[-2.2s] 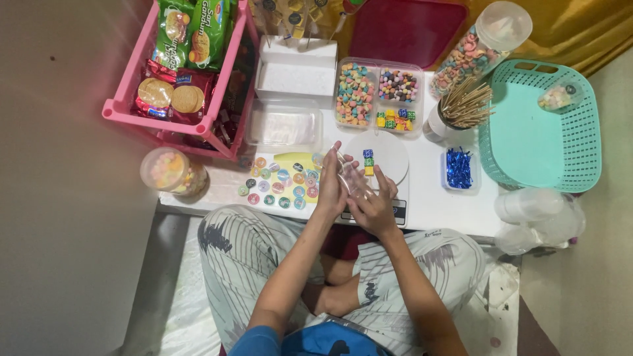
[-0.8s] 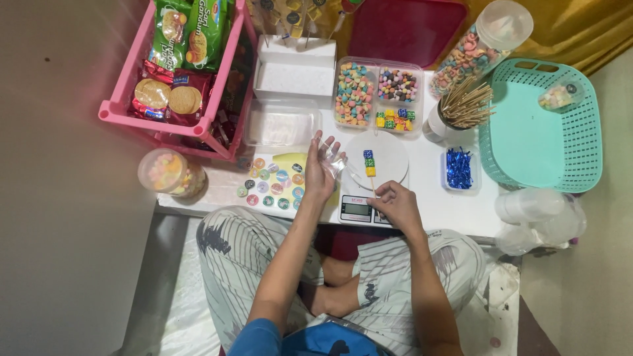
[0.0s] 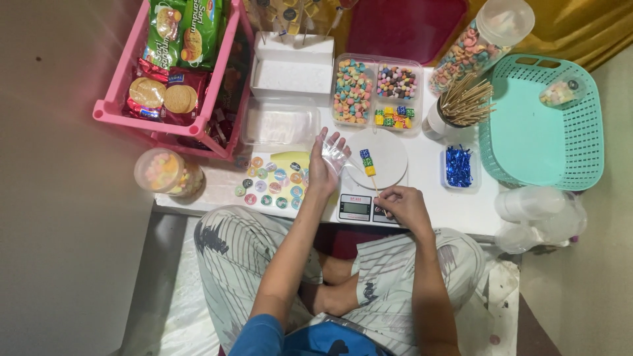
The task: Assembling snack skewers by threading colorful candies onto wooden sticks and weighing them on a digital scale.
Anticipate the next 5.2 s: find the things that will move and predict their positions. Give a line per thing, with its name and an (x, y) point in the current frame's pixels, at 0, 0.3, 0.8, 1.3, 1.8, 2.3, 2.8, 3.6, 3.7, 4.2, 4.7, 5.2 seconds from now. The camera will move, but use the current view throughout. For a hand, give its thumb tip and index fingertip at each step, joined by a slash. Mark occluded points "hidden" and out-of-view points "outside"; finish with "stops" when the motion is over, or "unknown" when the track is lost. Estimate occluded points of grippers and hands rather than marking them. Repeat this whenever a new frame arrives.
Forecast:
wooden skewer with blue, green and yellow candies: (370, 169) (371, 169) (371, 169) (379, 173) (377, 186) (366, 178) (358, 166) (358, 157) stops
small clear plastic bag: (339, 160) (343, 158) (343, 157) (345, 157) (348, 161) (354, 160) (359, 159) (363, 158) stops
left hand: (316, 135)/(325, 127) (322, 133)/(332, 125) (321, 132)/(332, 125) (318, 131)/(330, 123) (318, 132)/(329, 123) (333, 135)/(346, 126) (348, 139)/(363, 131) (356, 144)/(372, 141) (355, 144)/(370, 140) (354, 143)/(371, 139) (360, 145)/(377, 141) (362, 145)/(380, 143)
right hand: (375, 204)/(380, 200) (377, 203)/(381, 199) (378, 204)/(382, 201) (391, 208)/(393, 203) (397, 220)/(397, 213) (383, 213)/(383, 206) (370, 201)/(372, 194) (370, 194)/(382, 185) (371, 200)/(379, 193) (375, 204)/(379, 198) stops

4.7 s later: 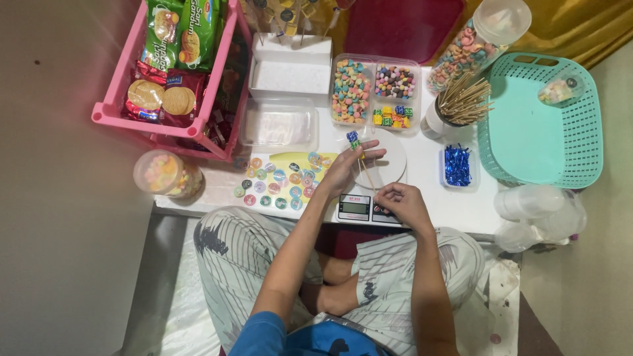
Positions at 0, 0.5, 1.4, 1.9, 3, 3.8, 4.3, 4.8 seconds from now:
small clear plastic bag: (364, 155) (365, 155) (365, 154) (365, 152) (361, 148) (369, 145) stops
left hand: (360, 145)/(377, 140) (363, 145)/(380, 142) (364, 147)/(380, 144) (367, 149)/(382, 145) (365, 148)/(381, 144) (372, 159)/(381, 149) (372, 162)/(385, 157) (372, 166)/(376, 174)
right hand: (375, 200)/(379, 197) (376, 200)/(379, 199) (376, 202)/(383, 190) (384, 180)/(392, 172) (365, 177)/(363, 168) (375, 166)/(367, 175) stops

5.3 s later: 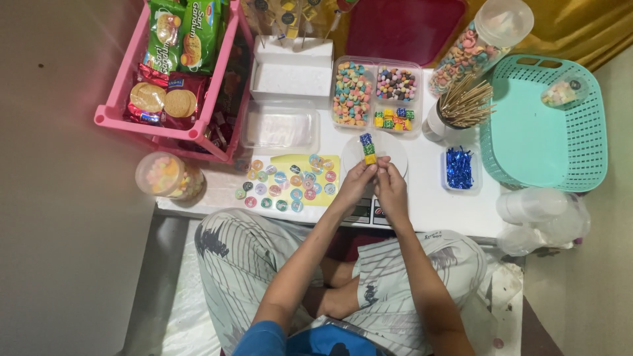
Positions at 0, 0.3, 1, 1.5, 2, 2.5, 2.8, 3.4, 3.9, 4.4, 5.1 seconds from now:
left hand: (376, 164)/(385, 166) (370, 160)/(380, 159) (372, 164)/(383, 164) (373, 163)/(381, 172) (364, 158)/(370, 165) (369, 164)/(375, 173) (372, 165)/(376, 173) (369, 166)/(378, 172) (372, 166)/(379, 168) (373, 166)/(378, 175) (373, 167)/(374, 176)
right hand: (381, 168)/(373, 165) (369, 175)/(366, 166) (380, 171)/(371, 184) (376, 171)/(368, 186) (377, 163)/(382, 168) (368, 160)/(378, 143) (371, 160)/(379, 143) (376, 159)/(380, 146) (378, 163)/(378, 147) stops

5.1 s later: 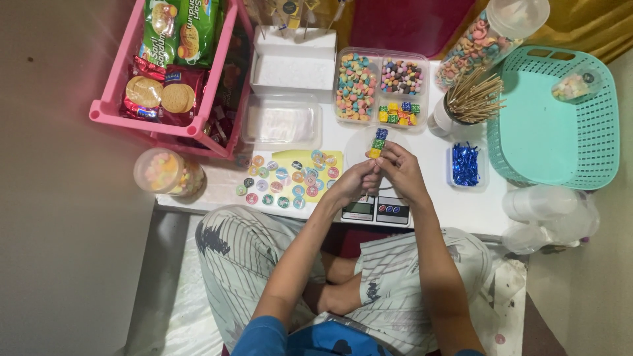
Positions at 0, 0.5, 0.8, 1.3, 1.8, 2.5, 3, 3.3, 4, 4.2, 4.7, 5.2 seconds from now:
right hand: (378, 160)/(377, 140) (377, 160)/(379, 143) (376, 159)/(379, 143) (373, 161)/(378, 143) (376, 159)/(381, 142) (379, 160)/(380, 144) (467, 156)/(468, 150) (472, 160)/(470, 152) (459, 163)/(461, 159) (461, 163)/(462, 161) (470, 161)/(470, 157) (468, 162)/(468, 150)

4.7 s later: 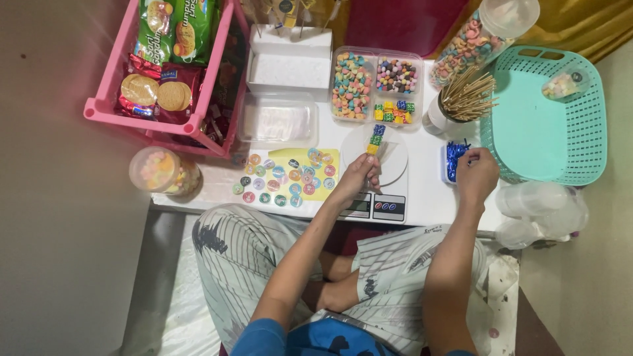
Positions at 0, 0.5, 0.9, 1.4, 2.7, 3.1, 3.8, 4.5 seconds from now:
shiny blue twist tie: hidden hidden (462, 145) (463, 146) (371, 157) (368, 156) (377, 159) (376, 161)
right hand: (467, 160)/(467, 156) (465, 160)/(465, 149) (460, 161)/(461, 149) (456, 157)/(461, 148) (377, 160)/(374, 161) (374, 162)/(371, 160) (381, 162)/(383, 159) (379, 161)/(376, 163)

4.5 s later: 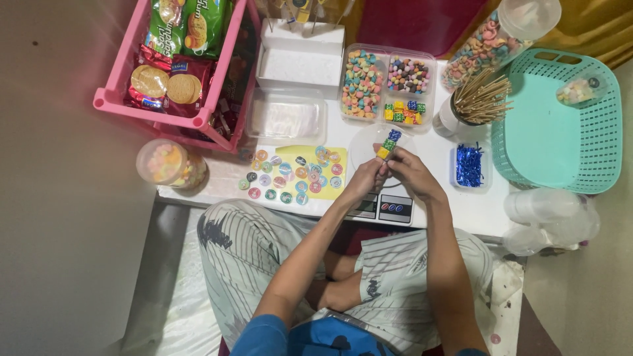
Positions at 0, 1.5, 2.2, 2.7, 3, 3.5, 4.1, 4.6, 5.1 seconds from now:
left hand: (381, 161)/(383, 174) (380, 159)/(387, 173) (379, 159)/(386, 170) (380, 158)/(384, 173) (381, 159)/(384, 173) (380, 158)/(386, 172) (382, 158)/(386, 156) stops

